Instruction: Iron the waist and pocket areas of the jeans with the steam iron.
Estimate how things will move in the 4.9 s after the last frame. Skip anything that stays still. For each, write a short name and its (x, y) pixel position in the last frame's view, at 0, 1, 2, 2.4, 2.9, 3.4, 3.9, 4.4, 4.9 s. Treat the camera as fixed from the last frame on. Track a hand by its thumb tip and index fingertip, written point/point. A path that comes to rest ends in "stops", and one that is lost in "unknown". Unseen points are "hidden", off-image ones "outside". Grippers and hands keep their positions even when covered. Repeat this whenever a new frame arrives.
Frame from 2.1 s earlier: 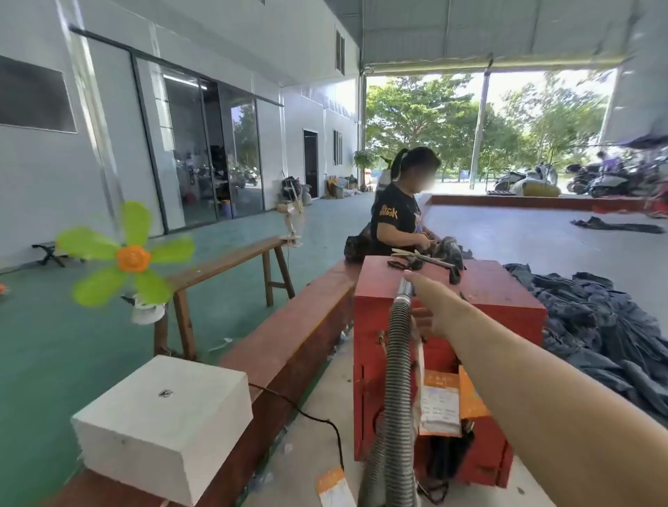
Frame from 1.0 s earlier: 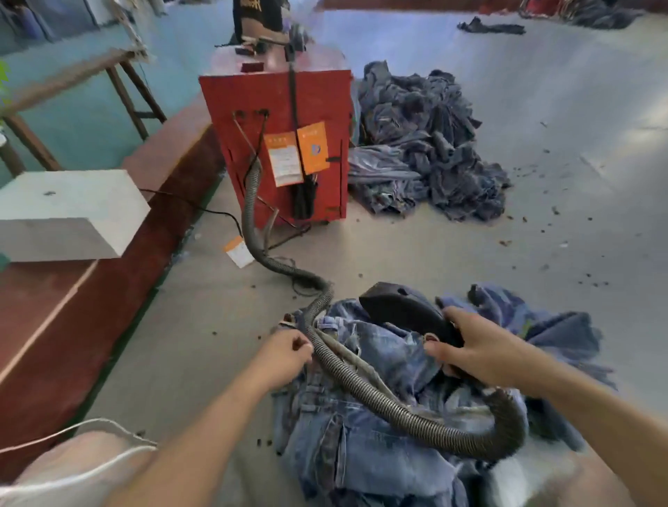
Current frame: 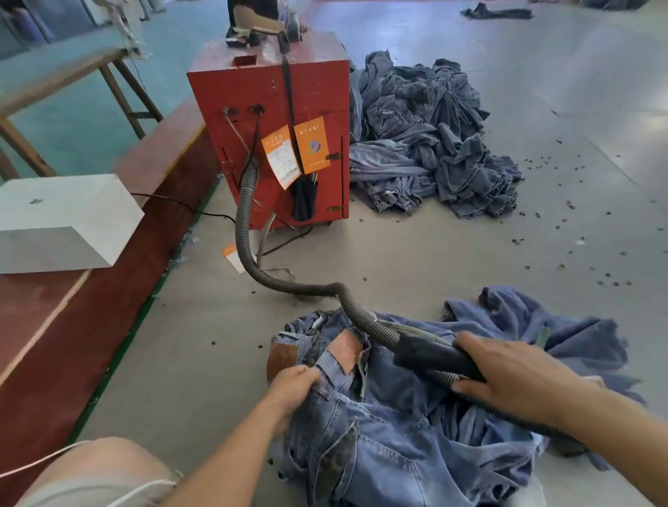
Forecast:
black handheld steam iron with ribbed hose: (444, 358) (531, 216) (453, 308) (393, 331) (407, 298) (384, 343) (428, 302) (431, 297) (422, 326)
blue jeans with brown leather patch: (386, 429) (388, 420) (385, 425) (381, 426) (371, 412) (385, 434) (415, 456) (393, 442) (385, 441)
left hand: (325, 377)/(315, 383) (331, 384)/(340, 368) (324, 381)/(340, 375) (326, 405)/(357, 361) (321, 396)/(346, 369) (328, 373)/(347, 348) (346, 391)/(369, 361) (343, 378)/(362, 358) (343, 376)/(330, 378)
right hand: (446, 382)/(454, 356) (539, 242)/(562, 219) (457, 341)/(477, 326) (398, 352)/(406, 338) (410, 313)/(424, 318) (392, 352)/(406, 354) (425, 313)/(435, 326) (432, 307)/(446, 321) (426, 337)/(447, 346)

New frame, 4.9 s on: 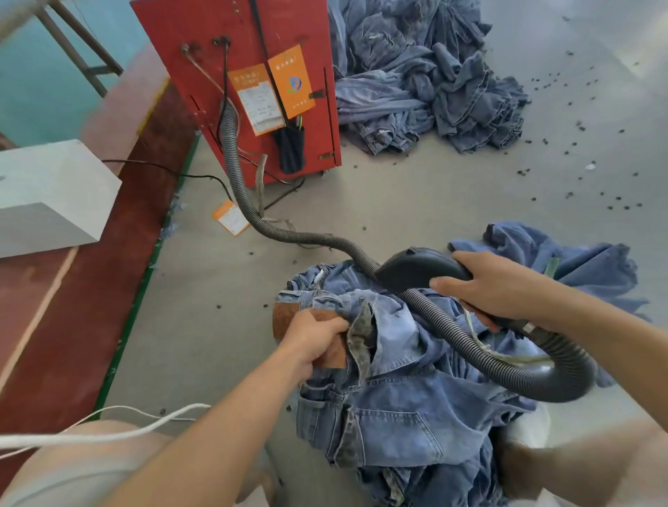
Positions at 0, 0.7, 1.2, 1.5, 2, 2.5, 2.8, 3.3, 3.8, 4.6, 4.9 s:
black handheld steam iron with ribbed hose: (426, 270) (406, 295) (424, 272) (407, 270) (413, 282) (413, 300) (428, 259) (398, 312) (408, 268) (416, 255) (423, 245)
blue jeans with brown leather patch: (395, 387) (395, 380) (400, 381) (402, 382) (395, 377) (396, 380) (394, 378) (393, 381) (398, 377) (404, 380) (406, 380)
left hand: (348, 327)/(335, 331) (346, 302)/(364, 309) (342, 296)/(373, 308) (349, 298)/(377, 311) (337, 287)/(360, 298) (345, 290)/(366, 306) (360, 322)/(363, 322) (330, 311)/(336, 303) (345, 310)/(353, 305) (360, 329)/(375, 318) (357, 325)/(374, 314)
right hand: (431, 281)/(453, 288) (411, 302)/(422, 306) (431, 280)/(445, 286) (409, 285)/(426, 287) (420, 299)/(428, 287) (426, 309)/(438, 300) (435, 276)/(446, 270) (411, 330)/(407, 306) (418, 288)/(425, 278) (419, 270)/(435, 274) (424, 255)/(436, 262)

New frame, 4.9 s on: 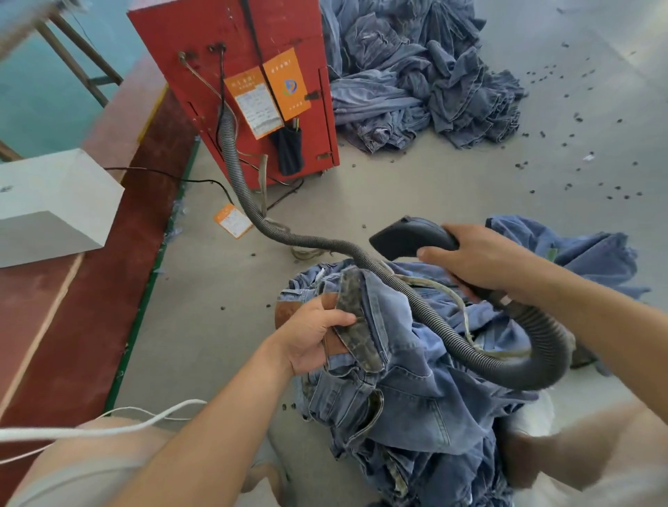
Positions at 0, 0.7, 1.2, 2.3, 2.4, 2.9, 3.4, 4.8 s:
black handheld steam iron with ribbed hose: (417, 238) (393, 258) (394, 302) (406, 234) (425, 224) (414, 262) (391, 283) (391, 245)
blue jeans with brown leather patch: (405, 371) (397, 368) (391, 371) (391, 357) (389, 353) (392, 353) (397, 359) (370, 319)
left hand: (356, 319)/(372, 307) (338, 293)/(362, 292) (330, 291)/(345, 302) (303, 270)/(365, 285) (306, 270)/(363, 285) (359, 337)/(371, 306) (364, 338)/(376, 301) (348, 311)/(353, 281)
right hand: (418, 248)/(431, 255) (397, 273)/(411, 272) (401, 314)/(413, 309) (406, 255)/(419, 247) (428, 240)/(440, 236) (428, 275)/(425, 269) (397, 297)/(404, 291) (392, 265)/(407, 259)

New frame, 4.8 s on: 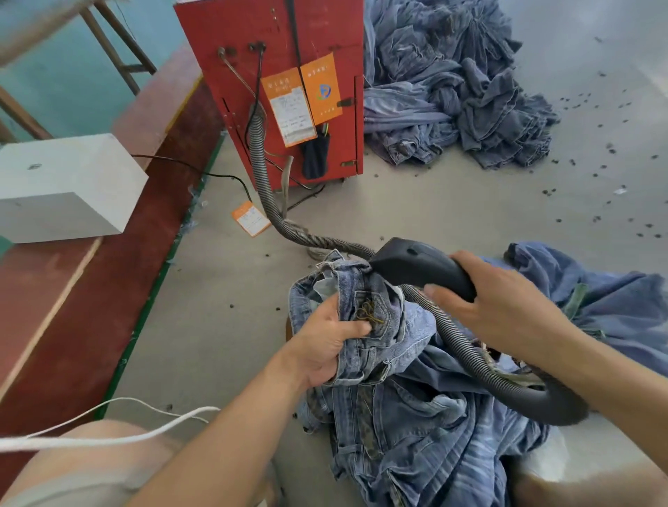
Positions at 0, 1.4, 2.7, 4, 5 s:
black handheld steam iron with ribbed hose: (426, 268) (434, 257) (411, 285) (436, 282) (429, 259)
blue jeans with brown leather patch: (391, 340) (385, 347) (384, 358) (380, 366) (388, 368)
left hand: (370, 330)/(377, 298) (374, 351)/(387, 301) (367, 357)/(389, 330) (367, 316)/(367, 318) (381, 322)/(391, 298)
right hand: (426, 289)/(441, 284) (432, 272)/(447, 275) (411, 300)/(427, 296) (441, 301)/(451, 296) (430, 276)/(446, 277)

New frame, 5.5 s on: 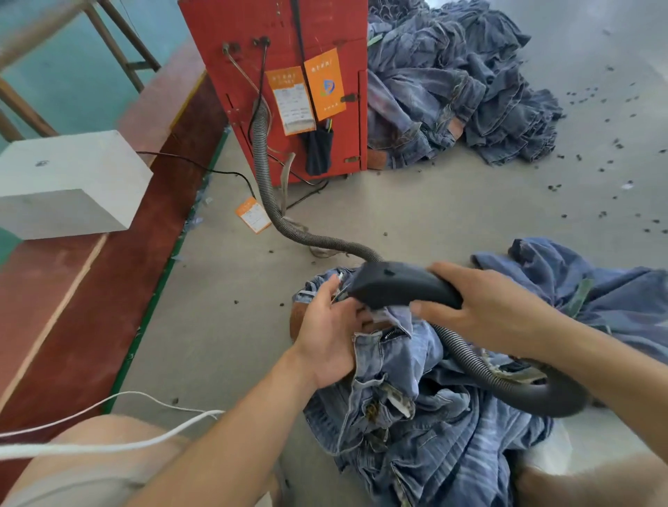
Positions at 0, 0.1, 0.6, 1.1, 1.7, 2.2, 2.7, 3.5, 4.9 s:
black handheld steam iron with ribbed hose: (405, 285) (422, 250) (423, 253) (433, 238) (442, 264) (423, 305) (429, 272) (419, 244) (441, 299)
blue jeans with brown leather patch: (395, 368) (394, 362) (393, 360) (395, 358) (392, 356) (391, 359) (386, 351) (387, 352) (392, 350)
left hand: (344, 277)/(393, 295) (329, 271)/(392, 295) (309, 272)/(385, 293) (345, 274)/(390, 301) (363, 325)/(378, 296) (353, 323)/(377, 284) (339, 267)/(371, 282) (348, 297)/(364, 293) (328, 290)/(361, 310)
right hand: (409, 306)/(421, 297) (423, 275)/(438, 270) (427, 276)/(436, 270) (436, 263)/(447, 260) (445, 280)/(457, 276) (429, 320)/(435, 308) (432, 288)/(443, 282) (419, 262)/(432, 259) (448, 316)/(442, 292)

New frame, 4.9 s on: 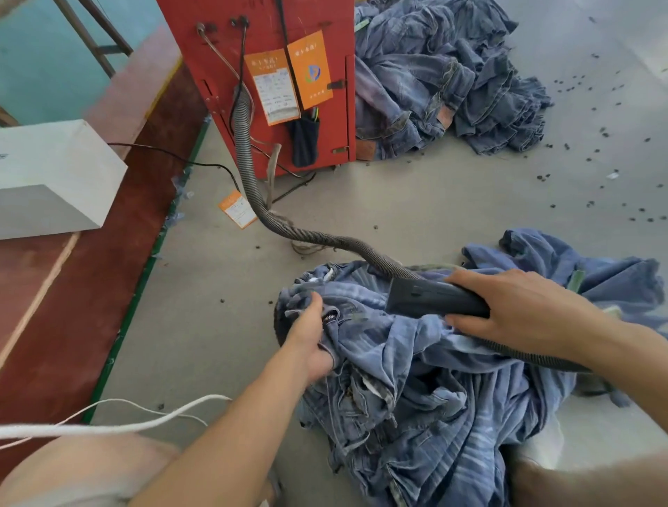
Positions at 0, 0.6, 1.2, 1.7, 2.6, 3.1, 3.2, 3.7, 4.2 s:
black handheld steam iron with ribbed hose: (438, 299) (405, 295) (448, 253) (488, 205) (440, 284) (370, 276) (391, 259) (383, 253) (400, 232)
blue jeans with brown leather patch: (386, 350) (390, 350) (383, 344) (388, 342) (375, 329) (359, 336) (360, 335) (358, 334) (369, 329)
left hand: (319, 290)/(353, 309) (355, 304)/(378, 308) (314, 290)/(327, 325) (320, 311)/(320, 339) (286, 301)/(315, 305) (286, 311)/(293, 305) (286, 316)/(294, 307) (270, 309)/(290, 305) (313, 315)/(322, 302)
right hand: (446, 317)/(439, 291) (418, 317)/(411, 290) (455, 272)/(457, 253) (499, 234)/(499, 189) (449, 298)/(442, 271) (382, 289)/(372, 269) (404, 274)/(396, 257) (398, 270)/(387, 252) (409, 258)/(408, 234)

